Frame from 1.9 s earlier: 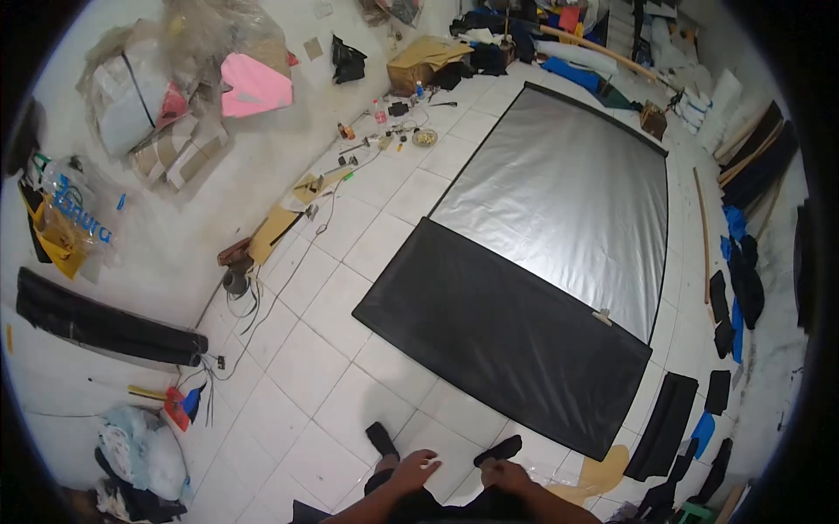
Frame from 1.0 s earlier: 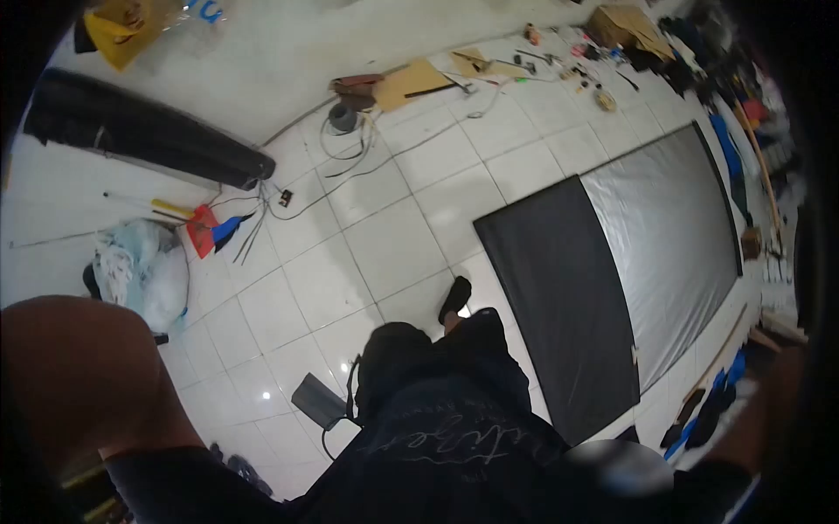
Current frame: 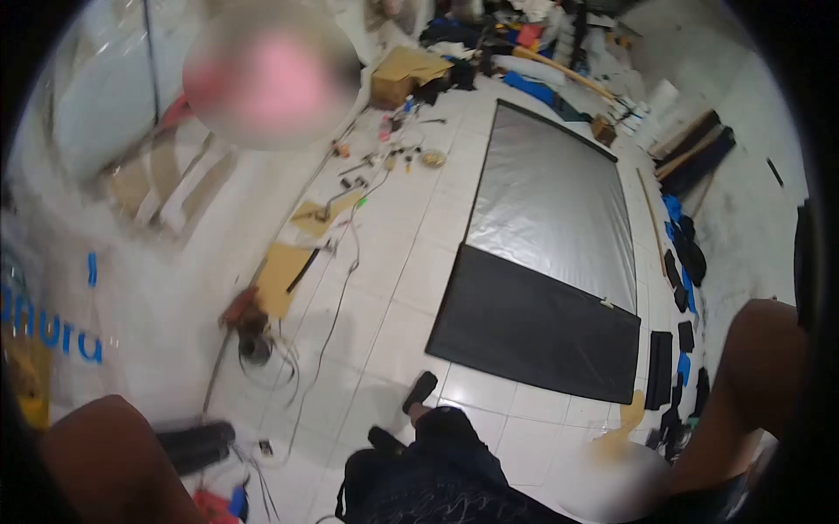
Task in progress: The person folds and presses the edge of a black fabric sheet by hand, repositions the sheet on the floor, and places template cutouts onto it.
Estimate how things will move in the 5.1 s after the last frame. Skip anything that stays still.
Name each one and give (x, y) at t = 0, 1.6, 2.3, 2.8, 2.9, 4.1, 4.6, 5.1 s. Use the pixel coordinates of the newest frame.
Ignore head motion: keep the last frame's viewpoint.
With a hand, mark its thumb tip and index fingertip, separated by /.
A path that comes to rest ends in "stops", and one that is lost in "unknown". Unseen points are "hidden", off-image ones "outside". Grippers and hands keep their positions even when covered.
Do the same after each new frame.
black and silver folded fabric sheet: (537, 291) (537, 291) (501, 300) (499, 307) (498, 308) (494, 300) (504, 298) (516, 297)
left hand: (84, 387)/(51, 323) (344, 342)/(339, 358) (422, 304)/(427, 302) (438, 311)/(442, 313) (439, 311)/(443, 313) (377, 257)/(377, 245) stops
right hand: (731, 145)/(699, 93) (383, 404)/(375, 411) (434, 326)/(439, 325) (438, 327)/(438, 329) (438, 328)/(437, 330) (435, 325)/(438, 325) stops

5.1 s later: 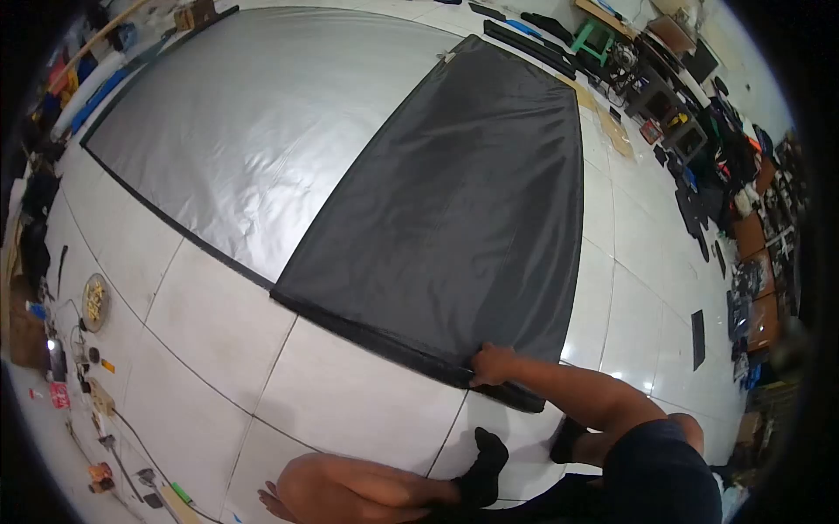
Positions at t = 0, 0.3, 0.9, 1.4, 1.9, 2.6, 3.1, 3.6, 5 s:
black and silver folded fabric sheet: (413, 177) (420, 175) (401, 200) (437, 243) (472, 251) (459, 265) stops
left hand: (298, 487)/(268, 484) (291, 483)/(269, 483) (297, 485)/(266, 484) (257, 472)/(244, 469) (454, 369)/(459, 361) (455, 354)/(463, 353) (464, 361)/(463, 354) (463, 350)/(468, 344) (459, 360)/(464, 359)
right hand: (469, 387)/(475, 374) (469, 387)/(473, 369) (475, 387)/(481, 376) (498, 377)/(491, 369) (488, 388)/(489, 381) (490, 376)/(495, 374) (496, 370)/(501, 369) (492, 383)/(494, 380) (491, 382)/(497, 377)

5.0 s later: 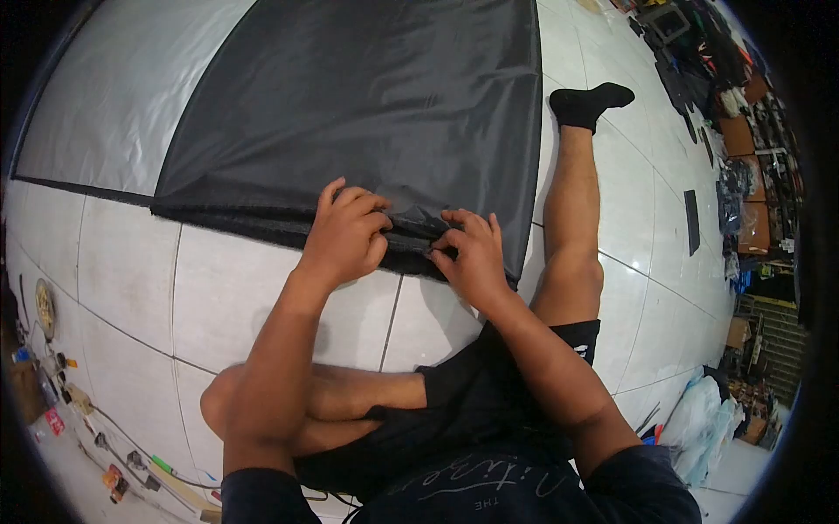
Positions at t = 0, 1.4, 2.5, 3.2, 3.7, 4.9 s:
left hand: (375, 231)/(383, 228) (387, 232)/(387, 229) (383, 240)/(385, 228) (385, 219)/(386, 213) (373, 217)/(387, 212) (379, 219)/(391, 208)

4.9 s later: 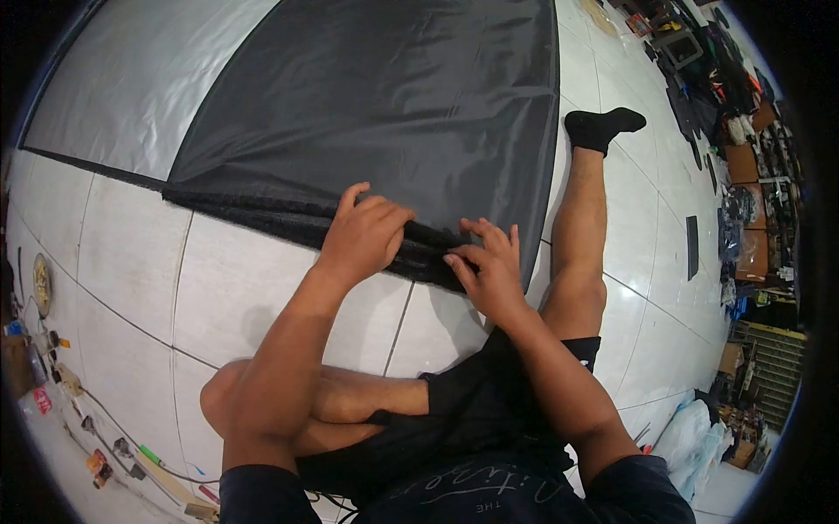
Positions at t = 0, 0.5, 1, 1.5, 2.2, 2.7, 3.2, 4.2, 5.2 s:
left hand: (397, 226)/(410, 215) (397, 232)/(409, 214) (404, 235)/(405, 238) (402, 225)/(411, 214) (407, 232)/(413, 221) (404, 228)/(414, 217) (407, 245)/(410, 242) (413, 236)/(412, 231) (414, 235)/(421, 220)
right hand: (452, 262)/(456, 257) (442, 279)/(444, 267) (452, 263)/(455, 258) (445, 274)/(447, 269) (451, 253)/(458, 246) (443, 278)/(447, 270) (448, 269)/(455, 262) (451, 267)/(456, 258) (457, 249)/(467, 244)

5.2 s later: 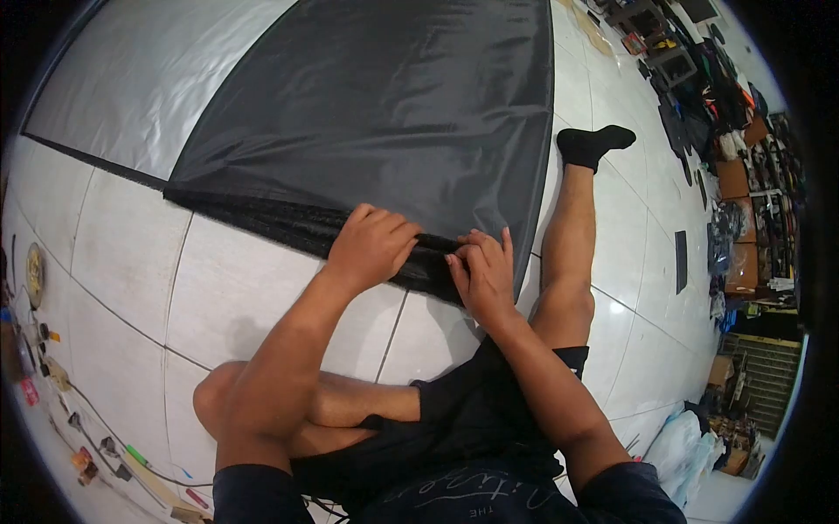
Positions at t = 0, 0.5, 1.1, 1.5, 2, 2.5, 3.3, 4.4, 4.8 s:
left hand: (410, 244)/(417, 230) (406, 239)/(414, 231) (412, 255)/(416, 246) (410, 243)/(418, 233) (412, 243)/(417, 234) (412, 246)/(418, 234) (412, 240)/(421, 230) (410, 249)/(415, 238) (409, 248)/(414, 237)
right hand: (450, 259)/(460, 254) (441, 286)/(444, 278) (452, 270)/(455, 260) (441, 287)/(445, 280) (446, 281)/(451, 275) (449, 274)/(453, 267) (440, 291)/(443, 280) (442, 289)/(445, 280) (445, 285)/(447, 278)

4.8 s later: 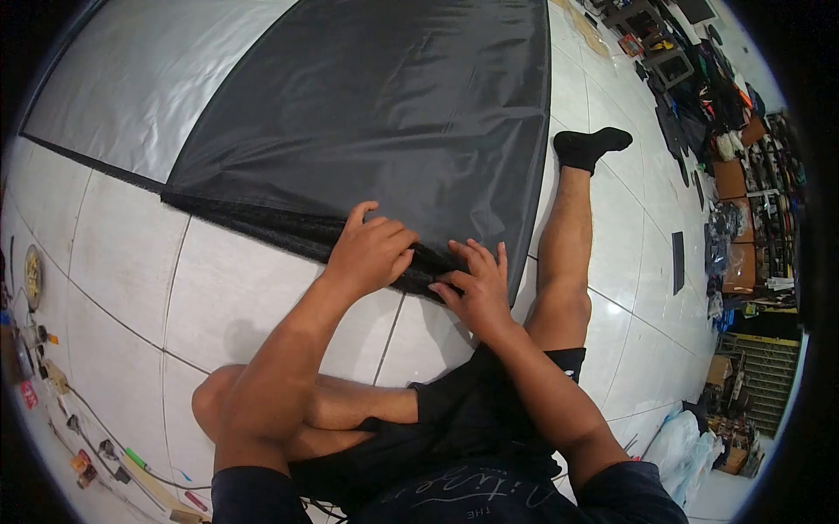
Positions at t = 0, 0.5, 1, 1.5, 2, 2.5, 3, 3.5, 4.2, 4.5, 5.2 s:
right hand: (442, 288)/(444, 281) (453, 271)/(457, 263) (442, 293)/(442, 285) (447, 285)/(449, 277) (451, 268)/(458, 263) (445, 289)/(446, 280) (451, 272)/(455, 264) (440, 292)/(443, 283) (451, 267)/(458, 262) (438, 295)/(443, 287) (451, 268)/(457, 263)

